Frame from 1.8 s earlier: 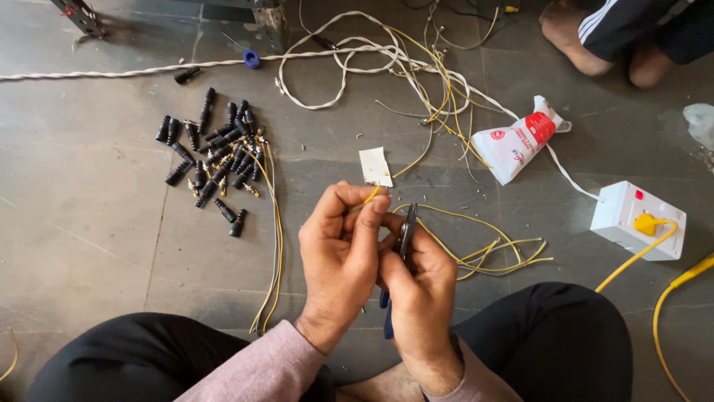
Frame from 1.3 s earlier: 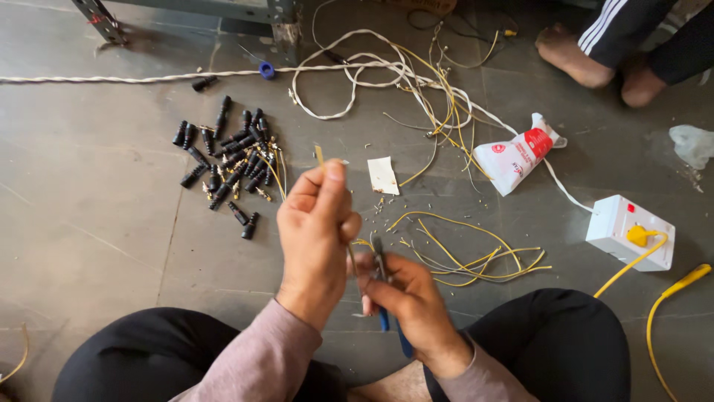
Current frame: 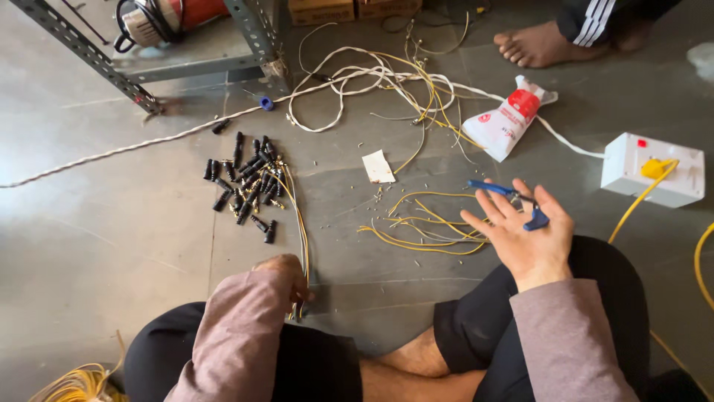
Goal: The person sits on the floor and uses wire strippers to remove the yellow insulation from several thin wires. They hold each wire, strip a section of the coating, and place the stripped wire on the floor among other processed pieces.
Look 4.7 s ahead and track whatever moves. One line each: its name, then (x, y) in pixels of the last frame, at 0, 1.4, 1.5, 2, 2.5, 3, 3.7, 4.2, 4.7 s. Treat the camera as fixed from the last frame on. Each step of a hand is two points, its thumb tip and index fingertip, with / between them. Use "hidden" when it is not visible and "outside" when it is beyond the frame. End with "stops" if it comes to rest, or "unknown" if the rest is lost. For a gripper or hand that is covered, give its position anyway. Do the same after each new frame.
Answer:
blue-handled wire stripper: (518, 202) (495, 342) (509, 382) (435, 263) (390, 201) (382, 194) stops
yellow and grey wire pair: (305, 262) (395, 279) (410, 296) (326, 220) (335, 144) (348, 153) (351, 153) (355, 155) (356, 157)
left hand: (296, 312)/(281, 316) (414, 332)/(412, 324) (420, 344)/(419, 339) (350, 248)/(349, 244) (350, 159)/(347, 159) (352, 158)/(351, 164) (358, 159)/(357, 164) (361, 162)/(360, 167) (361, 165)/(362, 170)
right hand: (539, 185)/(515, 180) (441, 351)/(434, 345) (445, 376)/(438, 366) (416, 290)/(393, 255) (375, 218)/(360, 198) (369, 206)/(358, 200) (367, 207)/(355, 198) (370, 210)/(361, 209) (372, 211)/(366, 215)

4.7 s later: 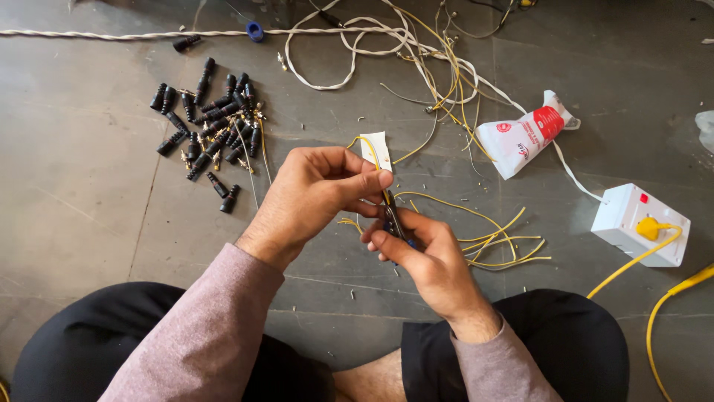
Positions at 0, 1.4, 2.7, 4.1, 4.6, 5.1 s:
yellow and grey wire pair: (376, 160) (382, 156) (383, 173) (391, 162) (382, 166) (384, 167)
left hand: (382, 176)/(381, 182) (388, 172)/(384, 181) (384, 178)/(377, 200) (400, 176)/(389, 182) (389, 175)/(381, 189) (391, 179)/(380, 193)
right hand: (380, 235)/(369, 234) (382, 232)/(365, 216) (376, 249)/(367, 240) (382, 233)/(372, 226) (376, 242)/(366, 238) (372, 240)/(361, 228)

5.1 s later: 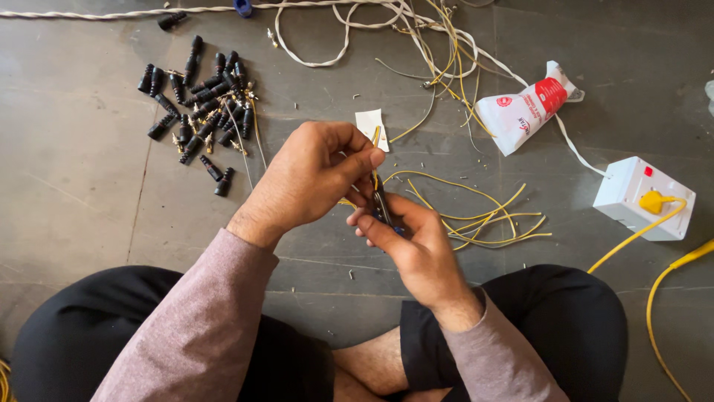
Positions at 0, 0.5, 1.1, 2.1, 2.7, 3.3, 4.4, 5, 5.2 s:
left hand: (382, 154)/(371, 170) (381, 153)/(374, 163) (383, 151)/(373, 163) (380, 153)/(370, 167) (382, 157)/(374, 171) (379, 144)/(373, 165) (386, 153)/(381, 163) (388, 154)/(386, 163) (390, 155)/(386, 167)
right hand: (364, 218)/(353, 207) (368, 216)/(352, 207) (370, 215)/(354, 210) (368, 219)/(357, 218) (371, 222)/(359, 216) (371, 222)/(360, 218) (375, 219)/(365, 216) stops

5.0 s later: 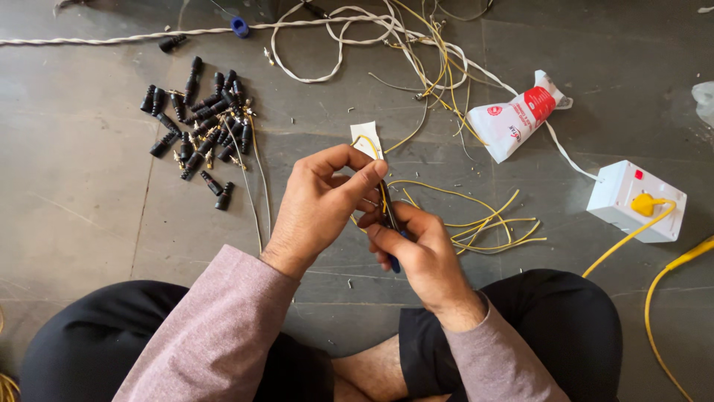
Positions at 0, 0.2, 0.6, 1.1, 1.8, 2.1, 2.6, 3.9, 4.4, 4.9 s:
blue-handled wire stripper: (389, 216) (390, 216) (389, 217) (390, 217) (393, 217) (392, 218) (392, 217) (415, 210) (474, 202) (469, 209)
yellow and grey wire pair: (375, 153) (375, 155) (370, 154) (374, 154) (371, 156) (372, 156) (373, 159) (358, 135) (379, 171) (405, 206)
left hand: (381, 167)/(380, 176) (382, 168)/(380, 180) (376, 161)/(374, 172) (379, 165)/(376, 174) (380, 168)/(377, 176) (380, 172)/(378, 179) (382, 172)/(378, 182) (366, 153)/(371, 152) (388, 181)/(389, 191) (415, 211)/(417, 203)
right hand: (373, 227)/(364, 226) (375, 228)/(364, 225) (377, 232)/(365, 228) (377, 232)/(368, 228) (377, 228)/(369, 226) (377, 231)/(369, 229) (377, 231)/(367, 225) (392, 211)/(385, 206) (447, 195)/(441, 192) (431, 213)/(429, 209)

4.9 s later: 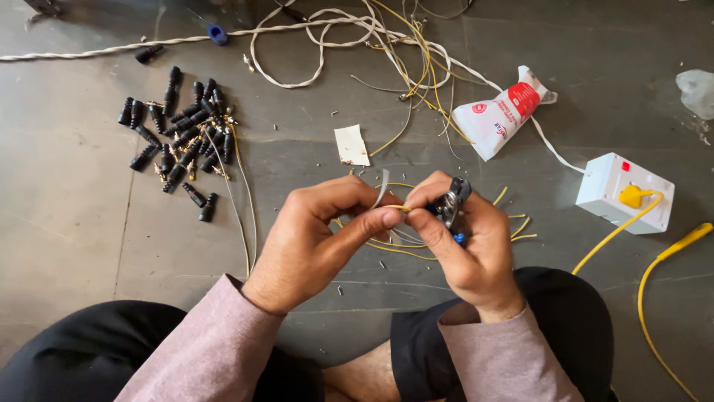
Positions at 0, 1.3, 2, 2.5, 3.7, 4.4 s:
blue-handled wire stripper: (450, 209) (395, 222) (396, 222) (400, 225) (479, 235) (464, 210)
yellow and grey wire pair: (385, 208) (354, 205) (355, 205) (382, 196) (406, 222) (392, 204)
left hand: (394, 213)/(397, 204) (376, 202)/(378, 184) (377, 204)/(377, 184) (383, 204)/(389, 178) (396, 243)/(402, 230) (371, 220)/(377, 223)
right hand: (411, 214)/(410, 210) (373, 245)/(367, 225) (376, 249)/(378, 246) (383, 255)/(374, 234) (432, 226)/(438, 212) (438, 212)/(431, 186)

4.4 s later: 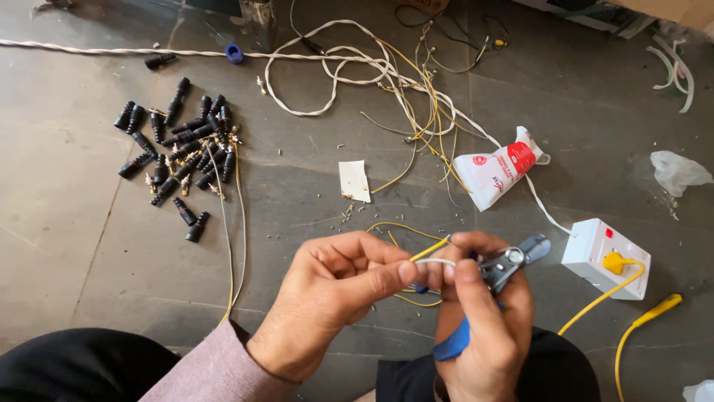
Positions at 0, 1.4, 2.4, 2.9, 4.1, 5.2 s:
blue-handled wire stripper: (498, 271) (417, 266) (418, 261) (417, 259) (407, 266) (408, 265)
yellow and grey wire pair: (424, 256) (384, 251) (383, 244) (387, 238) (382, 239) (393, 242)
left hand: (403, 271)/(407, 273) (399, 255)/(403, 237) (400, 247)/(403, 230) stops
right hand: (471, 270)/(463, 241) (395, 278)/(387, 234) (400, 273)/(386, 250) (395, 266)/(381, 266) (387, 273)/(376, 251) (392, 289)/(378, 268)

